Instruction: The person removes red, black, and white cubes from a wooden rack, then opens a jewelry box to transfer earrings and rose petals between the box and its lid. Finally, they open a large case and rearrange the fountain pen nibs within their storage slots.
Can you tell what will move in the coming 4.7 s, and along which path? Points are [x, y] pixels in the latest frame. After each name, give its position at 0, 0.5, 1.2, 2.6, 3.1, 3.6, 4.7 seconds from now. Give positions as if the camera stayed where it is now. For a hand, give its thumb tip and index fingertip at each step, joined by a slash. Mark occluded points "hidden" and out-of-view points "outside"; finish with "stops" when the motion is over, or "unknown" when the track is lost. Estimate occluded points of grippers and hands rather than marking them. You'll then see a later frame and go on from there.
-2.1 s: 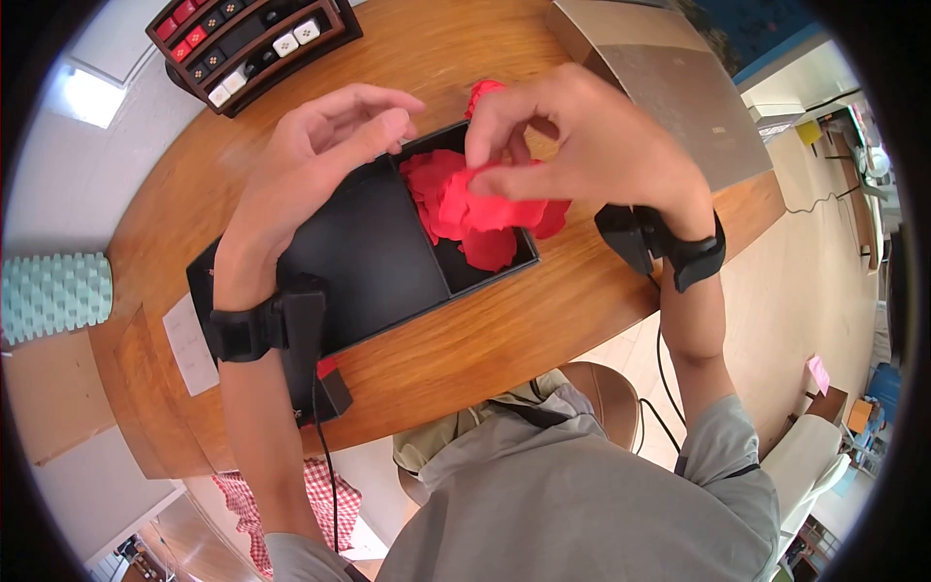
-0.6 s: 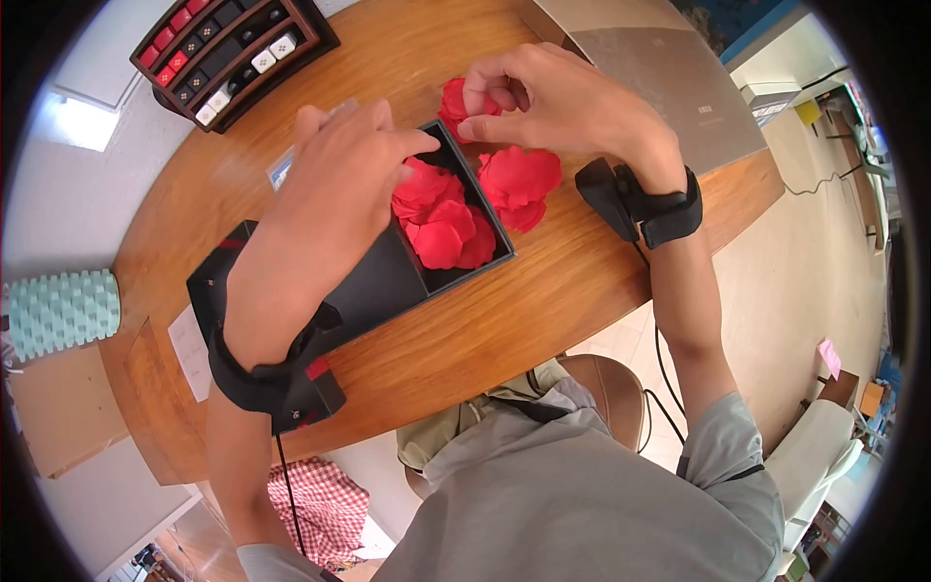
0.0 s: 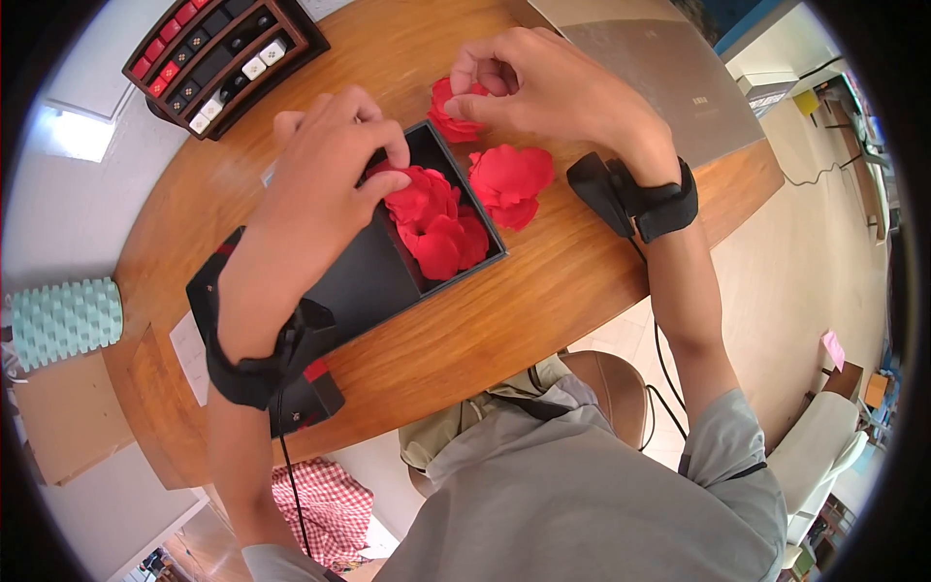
bunch of red rose petals: [417, 195] [411, 109] [469, 110] [426, 103] stops
bunch of red rose petals: [445, 244] [445, 244] [445, 244] [445, 244] [445, 244] [431, 239] [421, 233]
left hand: [396, 181]/[389, 165] [384, 98]/[373, 86] [434, 86]/[422, 72] [322, 164]/[335, 166] [321, 165]/[334, 167] unknown
right hand: [455, 108]/[474, 93] [464, 47]/[473, 43] [463, 84]/[478, 70] [399, 193]/[386, 175] [400, 171]/[394, 161] [441, 203]/[426, 197] [413, 184]/[398, 176]

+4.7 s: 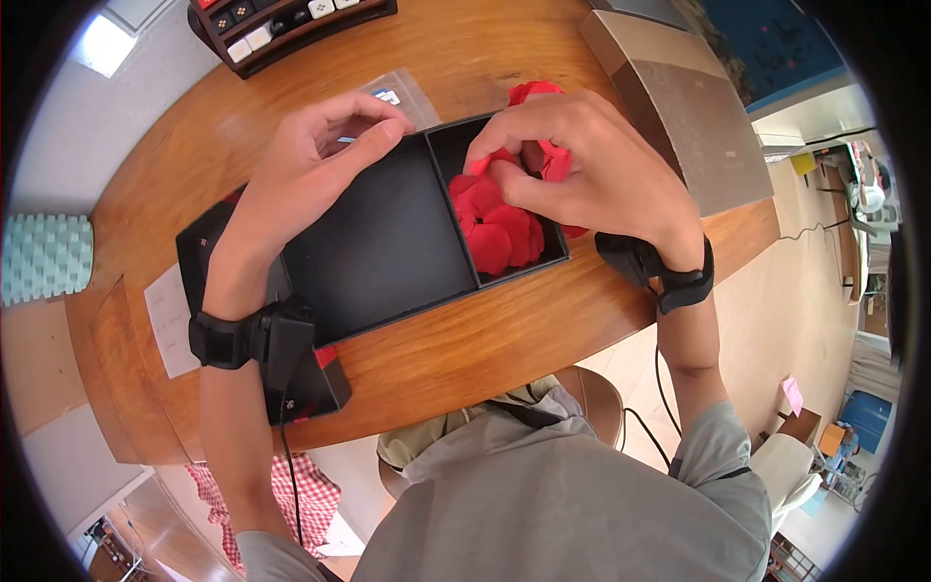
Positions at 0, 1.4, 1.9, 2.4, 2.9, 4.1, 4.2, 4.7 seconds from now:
bunch of red rose petals: [495, 223] [495, 233] [485, 219] [489, 232] [502, 157] [566, 169] hidden hidden
right hand: [501, 170]/[483, 158] [505, 202]/[501, 190] [506, 243]/[510, 222] [503, 232]/[501, 208] [518, 152]/[518, 125] [521, 179]/[508, 151] [508, 205]/[492, 176] [506, 220]/[489, 207]

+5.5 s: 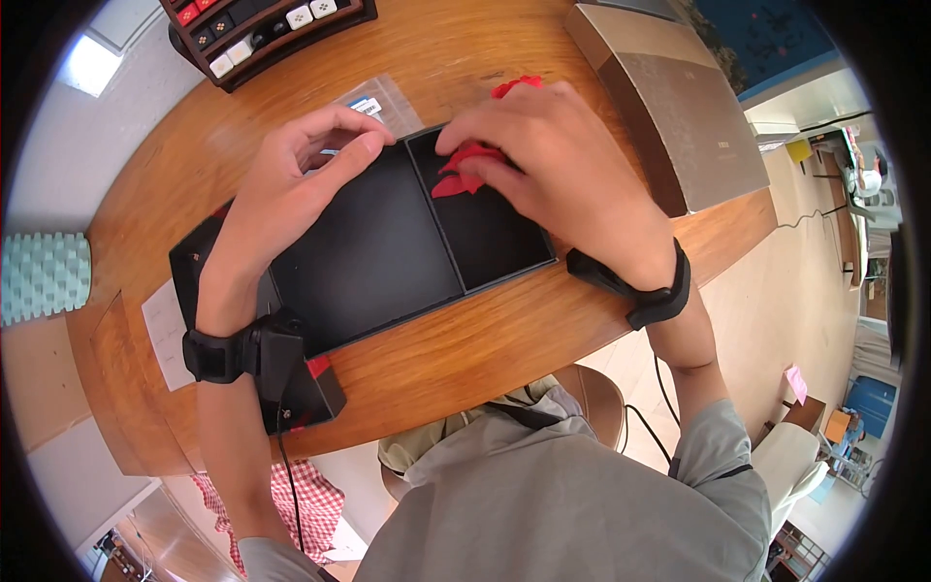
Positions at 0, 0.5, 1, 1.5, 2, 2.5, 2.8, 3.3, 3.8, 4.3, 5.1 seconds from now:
small clump of red rose petals: [464, 170] [454, 190] [471, 176] [565, 182] [564, 202] [564, 202] hidden hidden hidden hidden hidden
white barcode label: [364, 108] [364, 108] [364, 108] [364, 108] [364, 108] [364, 108] [364, 108] [364, 108] [364, 108] [295, 83] [307, 140]
blue certificate card in plastic sleeve: [386, 115] [386, 115] [386, 115] [386, 115] [386, 115] [386, 115] [386, 115] [386, 115] [386, 115] [308, 107] [311, 189]
right hand: [480, 162]/[462, 150] [471, 187]/[446, 174] [476, 171]/[455, 151] [569, 180]/[548, 146] [539, 84]/[532, 66] [461, 164]/[452, 137] [252, 322]/[235, 274] [314, 123]/[315, 89] [317, 24]/[326, 24] [336, 2]/outside [298, 117]/[300, 93]

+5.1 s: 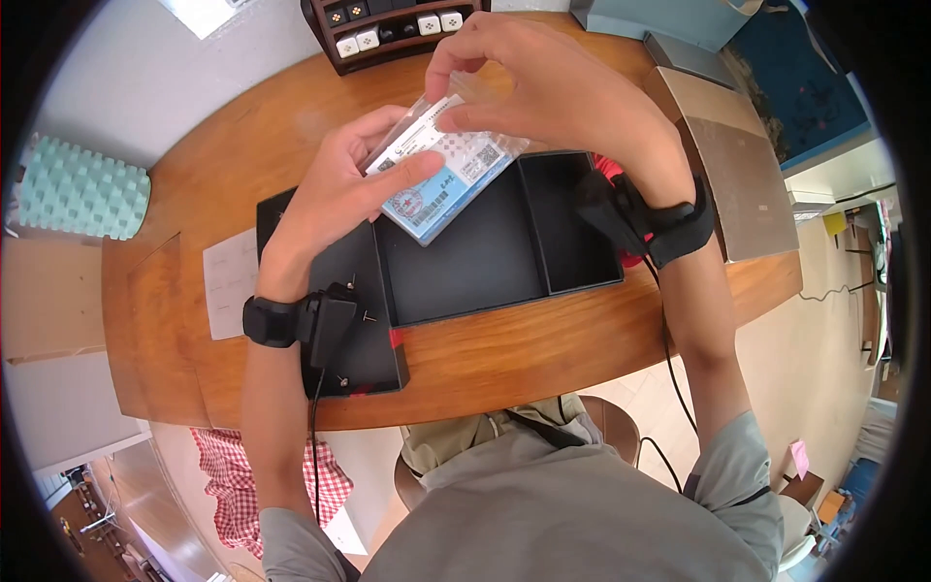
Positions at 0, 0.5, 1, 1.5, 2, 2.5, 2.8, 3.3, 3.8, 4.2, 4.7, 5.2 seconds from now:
white barcode label: [417, 137] [437, 172] [460, 221] stops
blue certificate card in plastic sleeve: [444, 175] [361, 104] [444, 168] [463, 270] [451, 271] stops
small clear zip bag: hidden hidden [389, 114] [370, 115] [416, 140] [445, 191] [443, 193] [452, 202] stops
gray slotted jewelry pad: [230, 282] [230, 282] [230, 282] [230, 282] [230, 282] [230, 282] [230, 282] [230, 282] [230, 282] [230, 282] [240, 286] [190, 240]
left hand: [446, 156]/[439, 136] [349, 93]/[351, 82] [426, 132]/[410, 95] [368, 98]/[367, 86] [418, 137]/[410, 104] [447, 187]/[434, 163] [443, 201]/[435, 144] [433, 193]/[434, 151] [414, 143]/[408, 106] [233, 263]/[220, 205] [258, 347]/[235, 230] [204, 279]/[167, 201]
right hand: [449, 112]/[447, 93] [479, 133]/[482, 123] [445, 97]/[459, 64] [476, 208]/[481, 196] [451, 211]/[462, 193] [464, 162]/[466, 129] [478, 170]/[472, 141] [471, 162]/[471, 133] [487, 128]/[486, 98] [561, 107]/[544, 78] [548, 112]/[527, 79] [553, 106]/[534, 69]

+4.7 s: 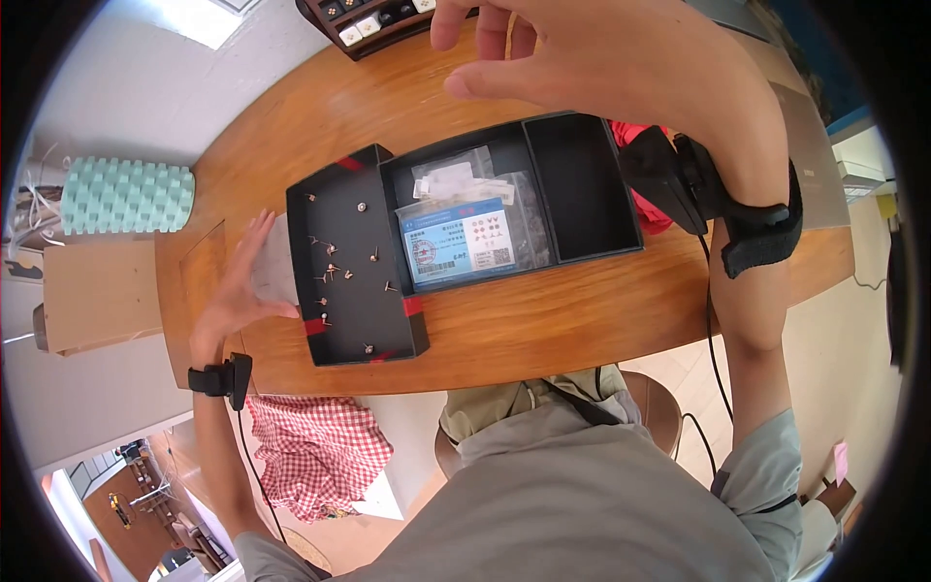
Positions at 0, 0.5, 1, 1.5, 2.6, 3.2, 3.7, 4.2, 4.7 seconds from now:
gray slotted jewelry pad: [274, 265] [224, 229] [474, 192] [479, 201] [473, 202] [473, 203] [472, 210] stops
left hand: [297, 319]/[271, 214] [243, 261]/[205, 196] [483, 273]/[481, 126] [483, 273]/[481, 139] [517, 261]/[536, 160] [517, 253]/[533, 166] [506, 252]/[517, 182] [438, 267]/[448, 197] [436, 268]/[449, 199]
right hand: [482, 73]/[478, 43] [497, 65]/[487, 31] [519, 60]/[519, 25] [517, 47]/[530, 37] [507, 54]/[497, 27] [502, 51]/[498, 32] [524, 65]/[503, 35] [497, 56]/[506, 42] [505, 59]/[497, 41]

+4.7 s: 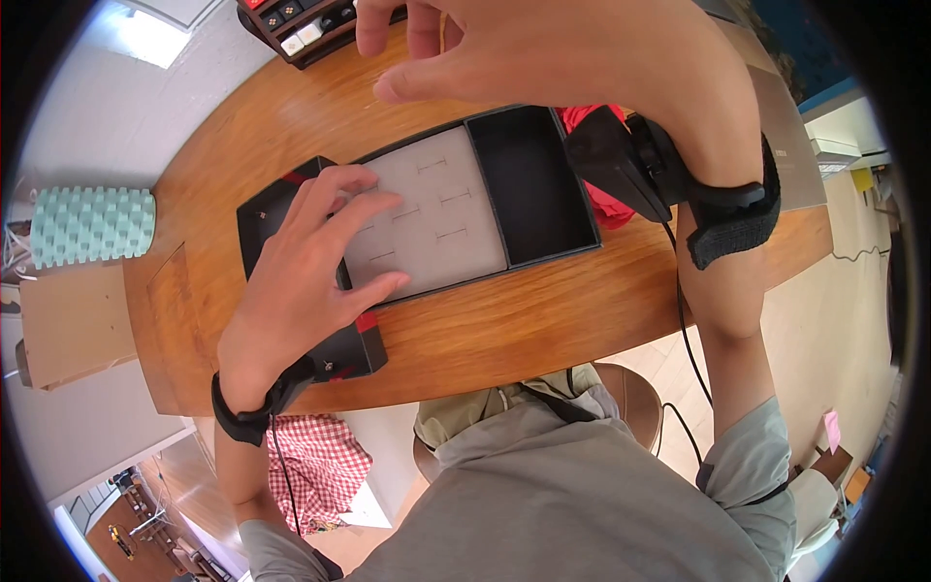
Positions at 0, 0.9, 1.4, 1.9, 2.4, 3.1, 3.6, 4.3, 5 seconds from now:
small stud earring: hidden [280, 320] [280, 320] [280, 320] [283, 327] [282, 257] [283, 249] hidden hidden
left hand: [385, 281]/[392, 208] [256, 225]/[260, 205] [247, 234]/[251, 216] [267, 288]/[264, 276] [271, 338]/[265, 330] [266, 269]/[262, 266] [270, 254]/[263, 253] [308, 279]/[301, 269] [307, 283]/[305, 265]
right hand: [420, 53]/[421, 34] [400, 110]/[395, 73] [384, 146]/[388, 104] [365, 150]/[381, 111] [371, 175]/[382, 128] [373, 180]/[389, 131] [375, 173]/[402, 125] [369, 182]/[401, 137] [370, 184]/[398, 140]

